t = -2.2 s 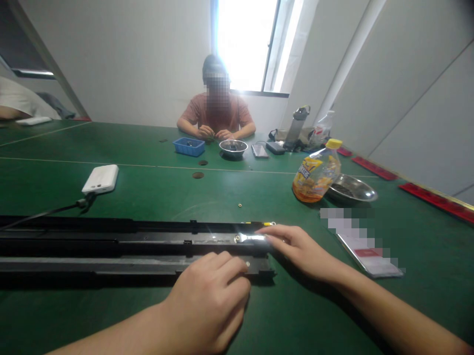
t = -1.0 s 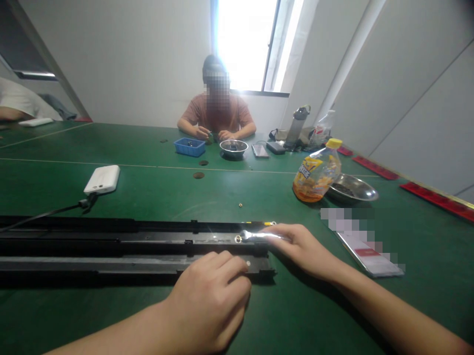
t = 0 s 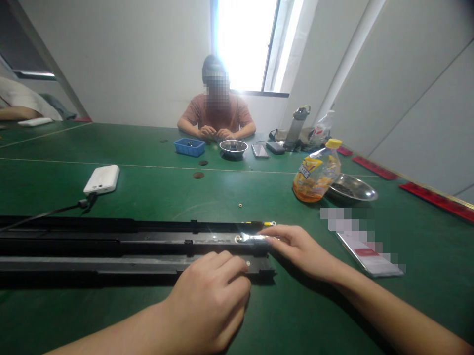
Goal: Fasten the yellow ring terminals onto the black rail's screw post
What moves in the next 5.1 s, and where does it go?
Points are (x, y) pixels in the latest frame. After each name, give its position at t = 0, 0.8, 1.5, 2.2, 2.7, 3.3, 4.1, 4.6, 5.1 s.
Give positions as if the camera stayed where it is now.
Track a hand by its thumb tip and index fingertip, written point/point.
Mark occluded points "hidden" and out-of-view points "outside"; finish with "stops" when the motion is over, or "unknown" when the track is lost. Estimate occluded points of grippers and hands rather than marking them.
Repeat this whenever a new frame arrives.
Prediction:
small silver wrench: (261, 238) (264, 233) (263, 232) (257, 228) (253, 226) (252, 225) (253, 227) (256, 233) (250, 237)
right hand: (262, 238)/(253, 239) (263, 232)/(260, 236) (263, 225)/(272, 229) (261, 216)/(272, 219) (255, 214)/(264, 214) (253, 212)/(262, 213) (256, 214)/(264, 215) (259, 222)/(270, 224) (247, 232)/(258, 240)

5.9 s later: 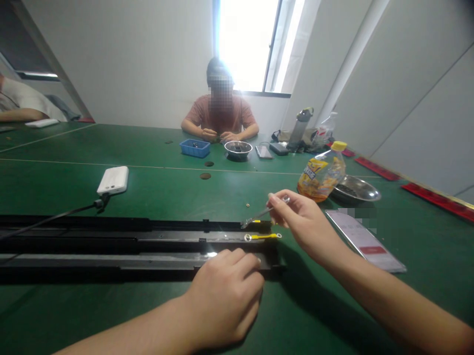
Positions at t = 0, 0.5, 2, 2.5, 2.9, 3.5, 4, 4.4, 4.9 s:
small silver wrench: (265, 211) (273, 219) (256, 220) (266, 216) (272, 228) (272, 233) (270, 232) (268, 231) (265, 231)
right hand: (265, 196)/(268, 211) (280, 201)/(279, 215) (254, 211)/(255, 221) (270, 200)/(269, 211) (282, 214)/(278, 225) (283, 222)/(276, 231) (277, 220)/(275, 232) (273, 216)/(271, 229) (268, 219)/(269, 236)

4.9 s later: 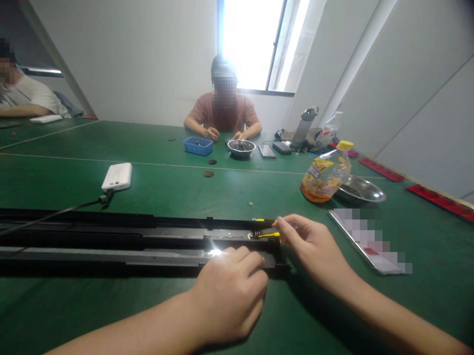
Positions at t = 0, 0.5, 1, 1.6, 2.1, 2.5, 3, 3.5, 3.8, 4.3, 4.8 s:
small silver wrench: (271, 230) (258, 230) (252, 227) (249, 213) (277, 219) (285, 225) (282, 225) (277, 222) (276, 225) (277, 226) (280, 226)
right hand: (275, 218)/(275, 234) (252, 219)/(265, 237) (230, 201)/(253, 218) (231, 189)/(251, 210) (282, 210)/(284, 219) (293, 211)/(290, 223) (291, 210)/(289, 222) (284, 207)/(284, 220) (281, 209)/(280, 222) (283, 209)/(285, 226) (286, 209)/(286, 225)

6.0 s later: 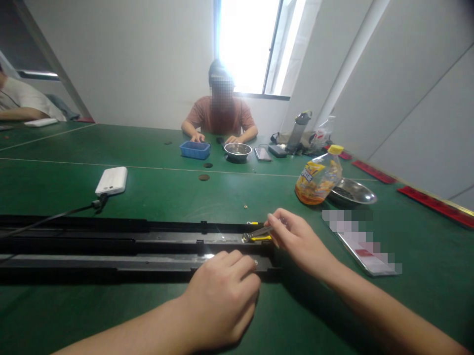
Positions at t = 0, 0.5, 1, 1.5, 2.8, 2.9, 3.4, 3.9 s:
small silver wrench: (260, 231) (255, 228) (249, 228) (248, 229) (270, 232) (273, 233) (270, 236) (272, 237)
right hand: (266, 214)/(273, 232) (253, 209)/(264, 223) (249, 221)/(255, 228) (251, 225)/(256, 231) (281, 223)/(280, 235) (281, 226)/(281, 237) stops

